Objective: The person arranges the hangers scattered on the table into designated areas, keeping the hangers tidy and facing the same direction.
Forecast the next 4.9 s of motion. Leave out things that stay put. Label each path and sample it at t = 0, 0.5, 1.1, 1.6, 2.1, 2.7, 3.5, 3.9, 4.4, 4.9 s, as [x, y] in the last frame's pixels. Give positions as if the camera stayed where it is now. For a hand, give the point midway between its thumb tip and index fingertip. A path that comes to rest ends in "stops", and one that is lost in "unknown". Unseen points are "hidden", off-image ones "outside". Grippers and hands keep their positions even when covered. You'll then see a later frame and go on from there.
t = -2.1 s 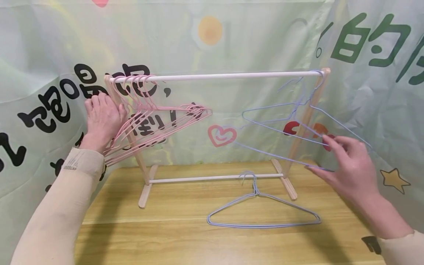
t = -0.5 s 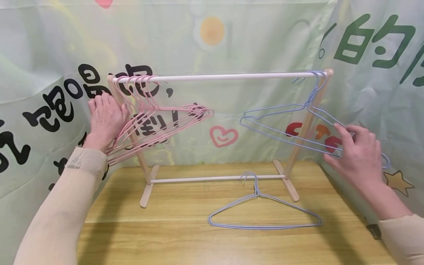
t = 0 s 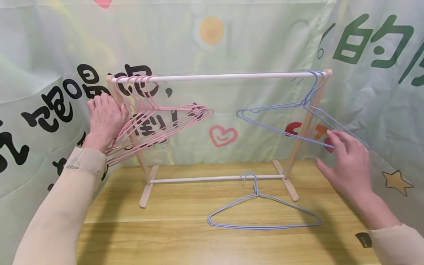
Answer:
blue wire hanger: [261, 211] [261, 211] [261, 211] [261, 211] [260, 212] [259, 212] [258, 209] [257, 204] [262, 195] [268, 176]
right hand: [327, 146] [298, 175] [284, 203] [284, 213] [284, 212] [283, 212] [284, 211] [284, 208] [286, 200] [295, 183]

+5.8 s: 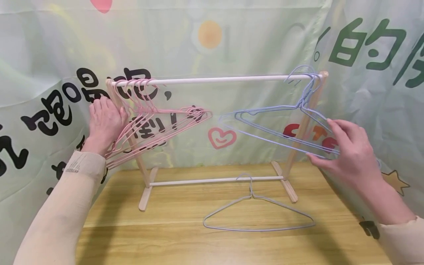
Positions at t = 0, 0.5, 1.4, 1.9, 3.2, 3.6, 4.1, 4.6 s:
blue wire hanger: [298, 129] [306, 120] [303, 125] [300, 131] [296, 128] stops
right hand: [324, 139] [327, 129] [321, 133] [320, 139] [301, 166] [285, 192] [282, 211] [283, 216]

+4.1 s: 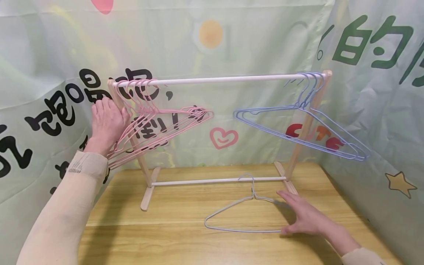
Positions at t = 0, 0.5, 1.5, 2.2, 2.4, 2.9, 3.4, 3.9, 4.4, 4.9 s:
blue wire hanger: [256, 216] [256, 216] [257, 215] [256, 212] [256, 209] [256, 198] [259, 179] [274, 149] [290, 128] [292, 129]
right hand: [284, 213] [285, 218] [284, 219] [284, 215] [284, 213] [285, 202] [290, 185] [304, 160] [314, 139] [316, 138]

